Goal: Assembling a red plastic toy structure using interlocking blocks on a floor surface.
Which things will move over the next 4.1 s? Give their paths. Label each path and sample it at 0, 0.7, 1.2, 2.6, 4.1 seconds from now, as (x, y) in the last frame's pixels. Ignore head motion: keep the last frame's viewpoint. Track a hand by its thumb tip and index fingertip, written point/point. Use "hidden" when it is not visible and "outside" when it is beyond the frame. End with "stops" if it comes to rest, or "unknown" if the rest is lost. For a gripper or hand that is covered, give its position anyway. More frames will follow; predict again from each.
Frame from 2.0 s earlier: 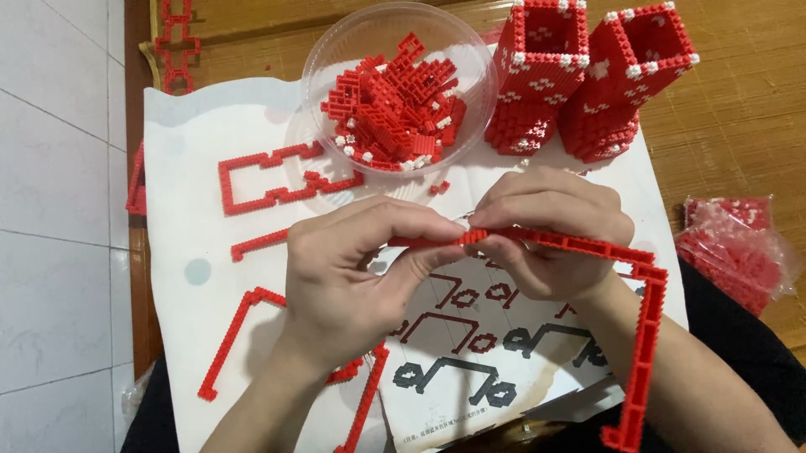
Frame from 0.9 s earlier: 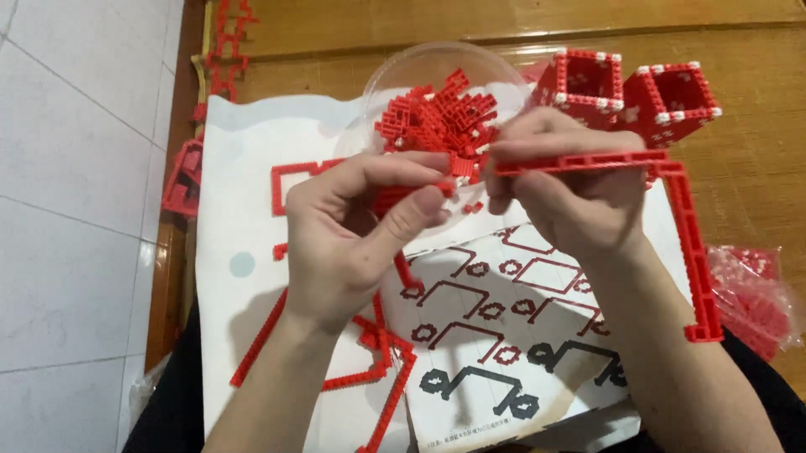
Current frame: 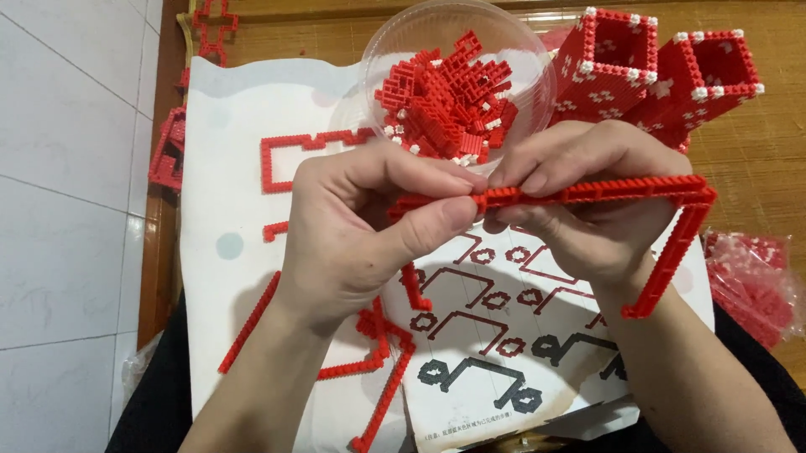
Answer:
red U-shaped block frame: (560, 194) (582, 179) (561, 119) (675, 126) (675, 138)
red U-shaped block frame: (365, 315) (365, 315) (345, 309) (464, 322) (534, 367)
red U-shaped block frame: (378, 321) (378, 321) (378, 321) (403, 332) (361, 217)
left hand: (471, 210)/(464, 189) (349, 149)/(336, 88) (277, 303)/(277, 303) (519, 348)/(494, 308) (608, 398)/(606, 378)
right hand: (503, 221)/(528, 189) (533, 171)/(550, 174) (559, 111)/(558, 85) (650, 128)/(670, 81) (560, 119)/(557, 163)

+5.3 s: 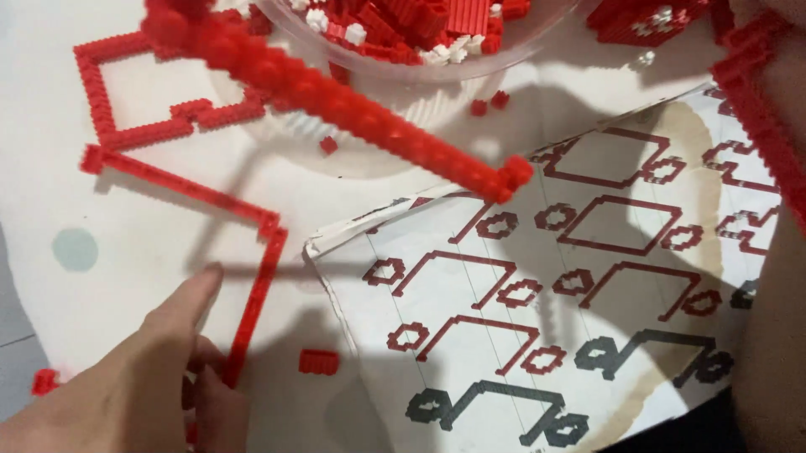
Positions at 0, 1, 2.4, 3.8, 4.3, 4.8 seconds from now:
red U-shaped block frame: (762, 120) (739, 222) (627, 211) hidden hidden hidden
red U-shaped block frame: (327, 101) (230, 151) (231, 128) (229, 147) (223, 149) (17, 224)
left hand: (184, 397)/(208, 264) (190, 141)/(209, 106) (226, 107)/(129, 16) (276, 140)/(238, 194) (245, 155)/(216, 174) (209, 107)/(130, 28)
right hand: (733, 17)/(710, 12) outside/(684, 40) (641, 193)/(458, 154) unknown

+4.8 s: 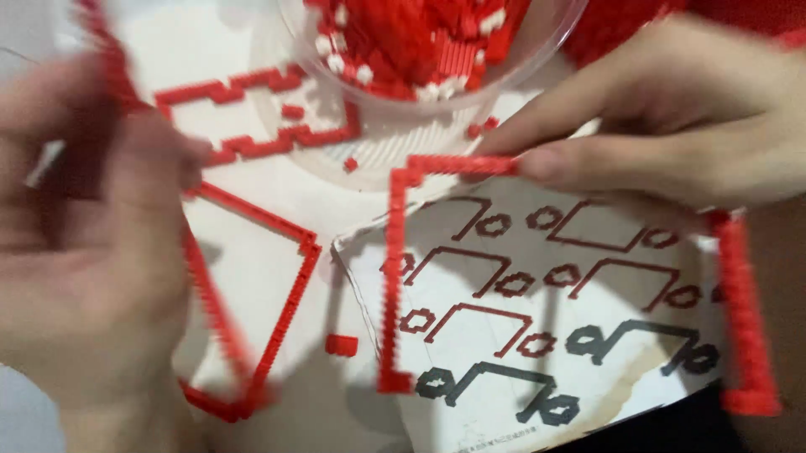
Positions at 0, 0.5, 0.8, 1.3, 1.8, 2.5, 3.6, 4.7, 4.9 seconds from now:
red U-shaped block frame: hidden (536, 194) (403, 44) (367, 119) outside outside outside hidden hidden
red U-shaped block frame: (164, 189) (502, 189) (377, 64) (328, 240) outside (408, 6) (415, 18) hidden hidden
left hand: (272, 120)/(232, 75) (448, 185)/(475, 146) (263, 84)/(254, 41) (118, 123)/(52, 139) unknown

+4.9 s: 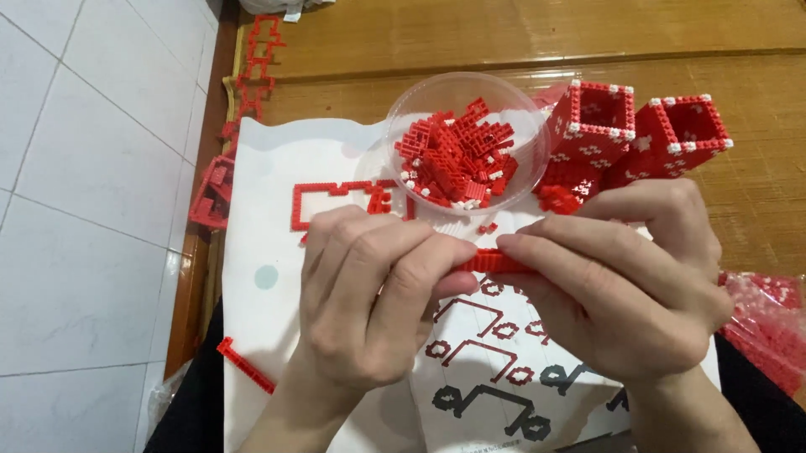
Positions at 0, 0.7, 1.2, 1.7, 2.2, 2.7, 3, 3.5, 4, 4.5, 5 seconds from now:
red U-shaped block frame: (491, 260) (522, 259) (527, 301) (523, 290) (512, 289) (530, 279) (513, 287) (530, 206) (522, 283) (532, 315) (540, 318)
red U-shaped block frame: (491, 266) (522, 264) (526, 308) (522, 298) (512, 294) (530, 284) (512, 293) (530, 210) (522, 291) (532, 322) (540, 325)
left hand: (475, 278)/(462, 240) (477, 246)/(495, 242) (483, 291)/(481, 237) (498, 318)/(497, 269) (496, 299)/(498, 269) (512, 284)/(515, 255) (475, 284)/(481, 260) (367, 217)/(342, 177) (493, 311)/(486, 270) (468, 329)/(458, 297) (492, 324)/(498, 284)
right hand: (503, 253)/(506, 240) (508, 275)/(533, 243) (572, 287)/(572, 243) (530, 308)/(545, 259) (510, 294)/(521, 271) (532, 296)/(532, 263) (587, 331)/(608, 243) (651, 242)/(663, 201) (573, 304)/(550, 248) (567, 339)/(574, 266) (585, 350)/(575, 295)

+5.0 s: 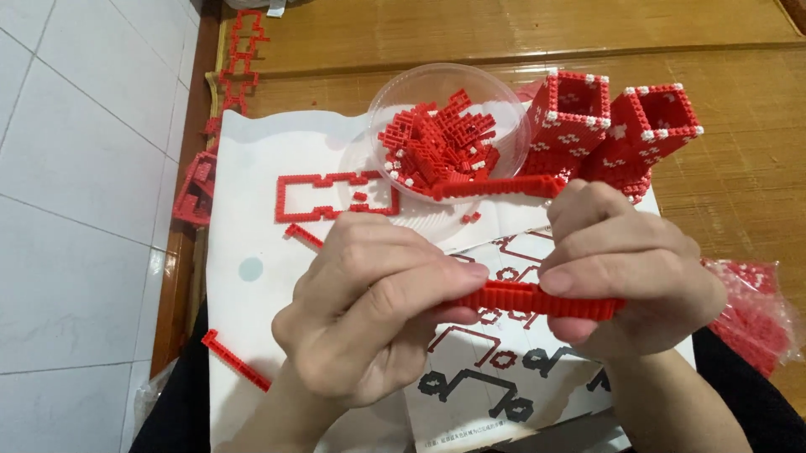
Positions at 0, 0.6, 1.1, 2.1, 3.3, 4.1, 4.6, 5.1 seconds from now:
red U-shaped block frame: (516, 298) (497, 275) (481, 180) (550, 278) (504, 274) (513, 254) (550, 247) (558, 223)
red U-shaped block frame: (237, 362) (237, 362) (237, 362) (550, 297) (506, 276) stops
red U-shaped block frame: (516, 305) (497, 281) (481, 184) (550, 280) (504, 275) (513, 255) (550, 248) (558, 224)
left hand: (467, 302)/(474, 265) (461, 283)/(464, 245) (436, 229)/(427, 219) (518, 298)/(535, 270) (419, 361)/(453, 271) (420, 328)/(465, 251) (447, 362)/(477, 210) (463, 337)/(471, 198)
right hand: (560, 329)/(551, 277) (520, 308)/(530, 242) (491, 208)/(504, 173) (635, 311)/(620, 281) (559, 377)/(556, 277) (568, 371)/(555, 269) (610, 399)/(688, 259) (629, 424)/(670, 224)

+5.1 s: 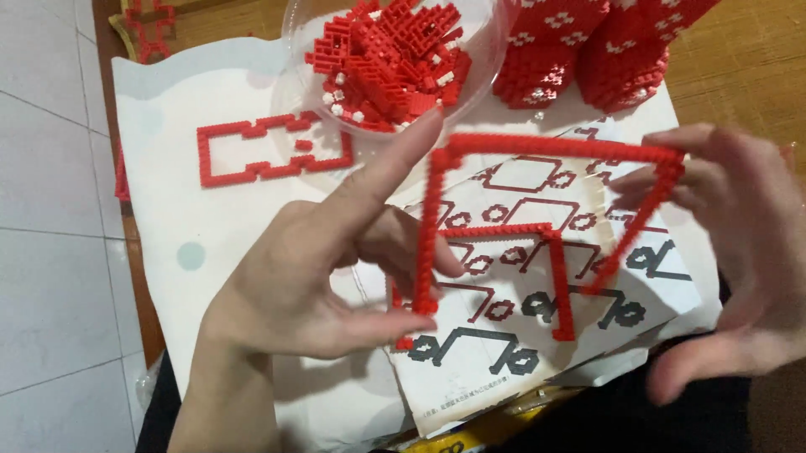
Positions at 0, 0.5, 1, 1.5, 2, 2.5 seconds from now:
red U-shaped block frame: (554, 147) (581, 174) (590, 158) (544, 108) (556, 130) (572, 129)
red U-shaped block frame: (485, 233) (485, 233) (485, 233) (472, 240) (372, 294) (384, 301)
red U-shaped block frame: (554, 148) (583, 174) (591, 158) (544, 108) (556, 130) (572, 129)
left hand: (442, 316)/(424, 132) (437, 213)/(431, 208) (444, 222)/(462, 214) (400, 269)/(393, 243) (321, 239)/(354, 228) (428, 251)/(416, 253)
right hand: (650, 374)/(714, 125) (542, 15)/outside (573, 3)/(525, 105) (535, 132)/(521, 173) (547, 151)/(483, 175) (621, 165)/(498, 128)

